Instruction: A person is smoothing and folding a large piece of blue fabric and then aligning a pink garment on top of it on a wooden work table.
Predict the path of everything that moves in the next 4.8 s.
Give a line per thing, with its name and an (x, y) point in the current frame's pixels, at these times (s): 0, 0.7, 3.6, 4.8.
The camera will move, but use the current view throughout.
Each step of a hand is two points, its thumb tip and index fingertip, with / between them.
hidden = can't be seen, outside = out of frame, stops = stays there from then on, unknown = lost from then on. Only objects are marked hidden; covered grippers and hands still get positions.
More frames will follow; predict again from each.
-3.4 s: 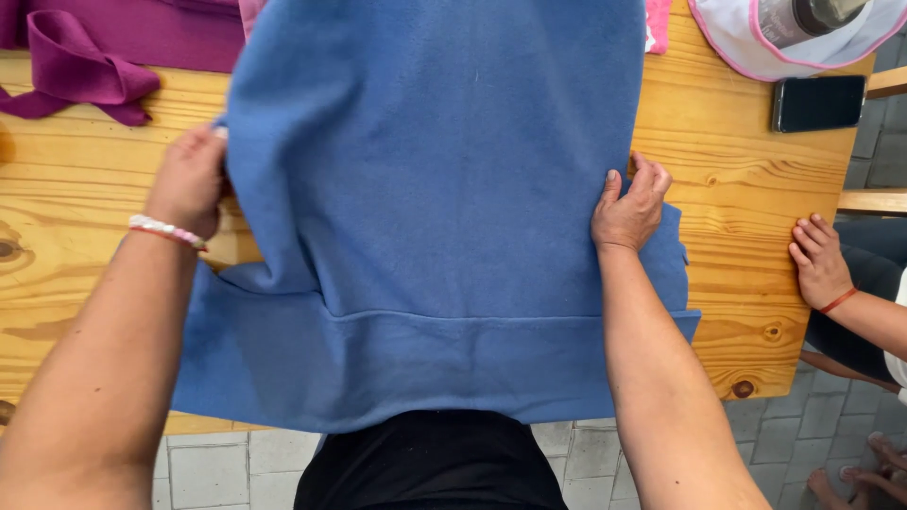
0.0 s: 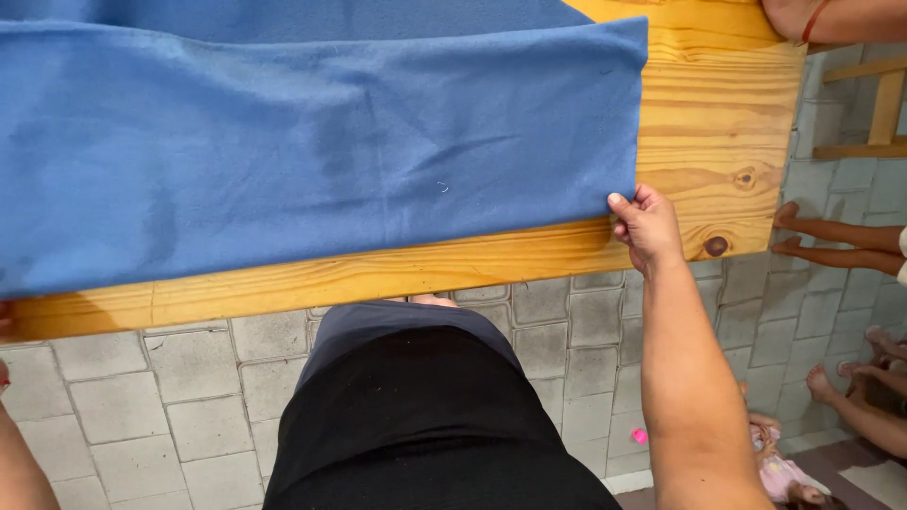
large blue fabric: (326, 99) (341, 60) (315, 104) (319, 91)
left hand: (5, 267)/(16, 256) outside unknown
right hand: (607, 197)/(615, 191) (637, 169)/(648, 173) (605, 192)/(633, 185) (448, 238)/(439, 181)

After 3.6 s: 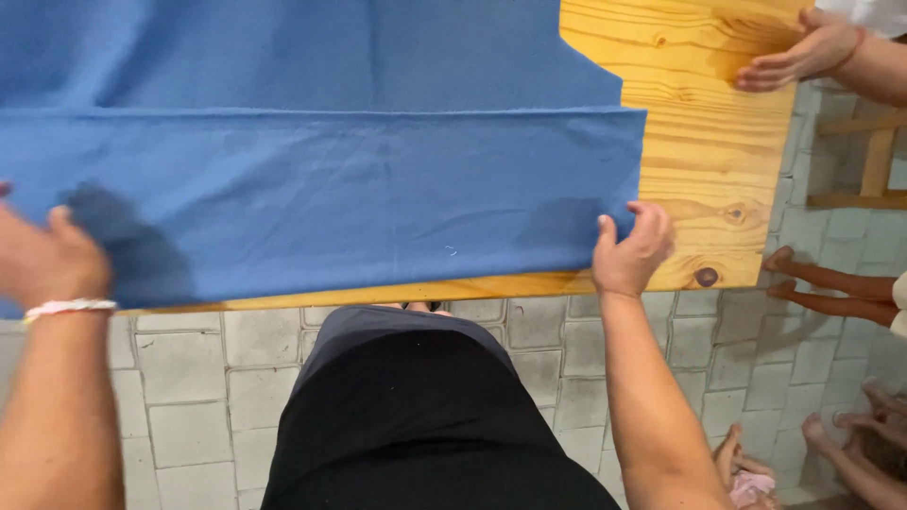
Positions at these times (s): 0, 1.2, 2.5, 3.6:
large blue fabric: (326, 113) (330, 100) (366, 30) (334, 93)
right hand: (598, 217)/(626, 211) (442, 248)/(438, 192) (532, 186)/(608, 179) (608, 207)/(621, 199)

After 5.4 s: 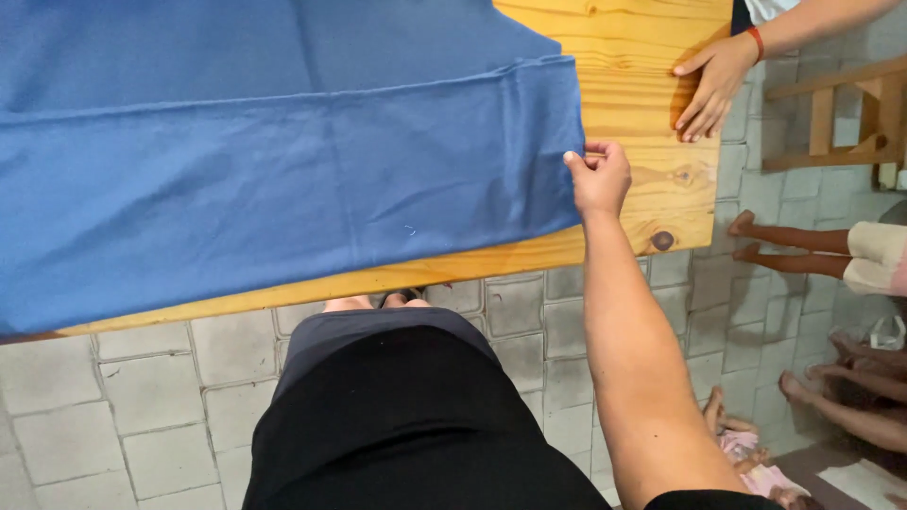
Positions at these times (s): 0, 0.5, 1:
large blue fabric: (283, 113) (285, 115) (282, 170)
right hand: (574, 154)/(588, 149) (607, 167)/(605, 171) (588, 236)/(594, 241)

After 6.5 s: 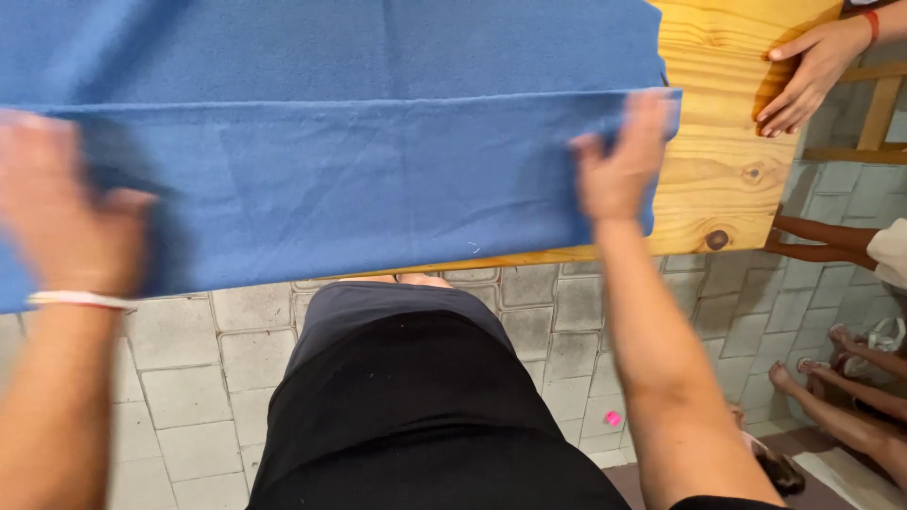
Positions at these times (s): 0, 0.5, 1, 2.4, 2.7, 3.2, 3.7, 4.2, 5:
large blue fabric: (340, 106) (344, 100) (318, 88) outside stops
pink measuring tape: hidden hidden hidden outside outside outside outside (388, 115) outside
left hand: (80, 178)/(74, 145) (89, 214)/(8, 183) (52, 211)/outside (100, 226)/outside outside outside (410, 164)/(416, 99) (112, 40)/(99, 55) (332, 165)/(278, 96)
right hand: (602, 130)/(650, 96) (594, 146)/(655, 93) (583, 171)/(649, 121) (584, 199)/(639, 144) (583, 181)/(640, 135) (483, 160)/(517, 112) (445, 90)/(420, 120) (842, 100)/(885, 105) (618, 86)/(667, 22)

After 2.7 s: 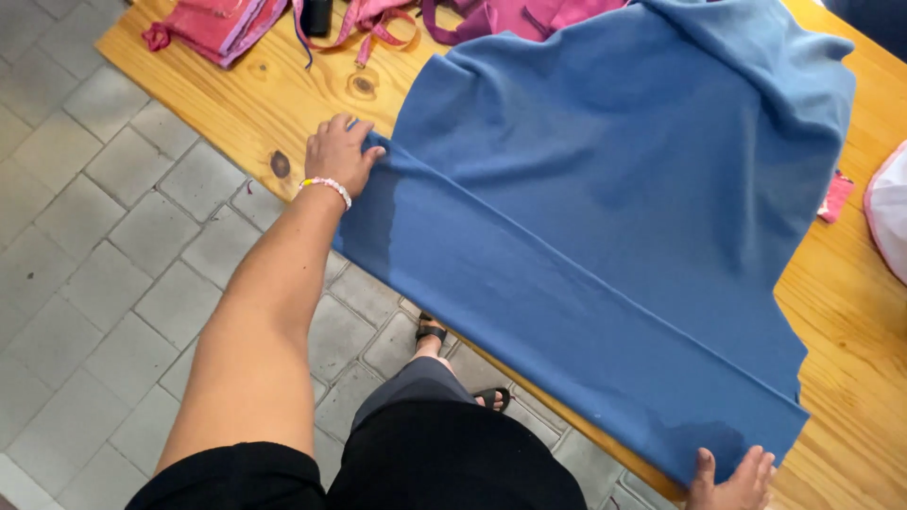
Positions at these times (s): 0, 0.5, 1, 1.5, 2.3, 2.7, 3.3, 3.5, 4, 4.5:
large blue fabric: (609, 227) (609, 227) (609, 227) (609, 227) (609, 227) (609, 227) (609, 227) (609, 227) (582, 238) (554, 256)
pink measuring tape: (383, 28) (383, 28) (461, 145) (586, 302) (852, 382) stops
pink cartoon-print garment: (836, 197) (836, 197) (836, 197) (836, 197) (836, 197) (836, 197) (836, 197) (836, 197) (836, 197) (630, 108)
left hand: (379, 146)/(370, 132) (406, 85)/(376, 58) (649, 337)/(686, 309) (500, 184)/(488, 185) (533, 305)/(541, 252) (415, 191)/(397, 134) (463, 45)/(471, 12) (573, 22)/outside (639, 156)/(640, 158) (653, 51)/(649, 34)
right hand: (699, 445)/(762, 443) (639, 372)/(681, 358) (682, 315)/(656, 319) outside (761, 393)/(819, 374) (635, 360)/(682, 328) (609, 296)/(663, 277) (601, 277)/(654, 266) stops

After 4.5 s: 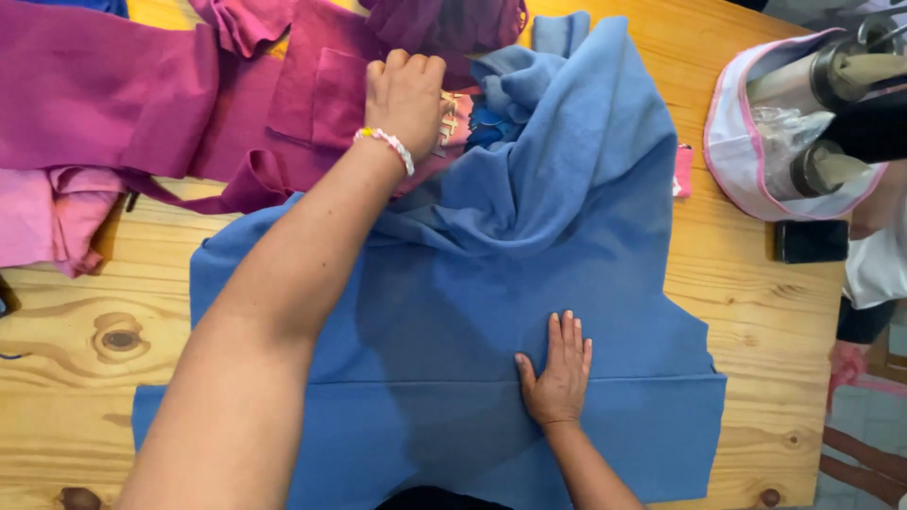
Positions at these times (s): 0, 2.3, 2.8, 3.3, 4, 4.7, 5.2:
pink cartoon-print garment: (461, 125) (524, 334) (545, 313) (564, 401) (523, 386) (550, 398) (553, 398)
left hand: (456, 102)/(442, 87) (216, 474)/(177, 494) unknown
right hand: (520, 352)/(556, 317) outside/(796, 413) outside/(754, 484) outside/(781, 498) (645, 448)/(677, 427) (677, 439)/(692, 424) (697, 430)/(727, 406)

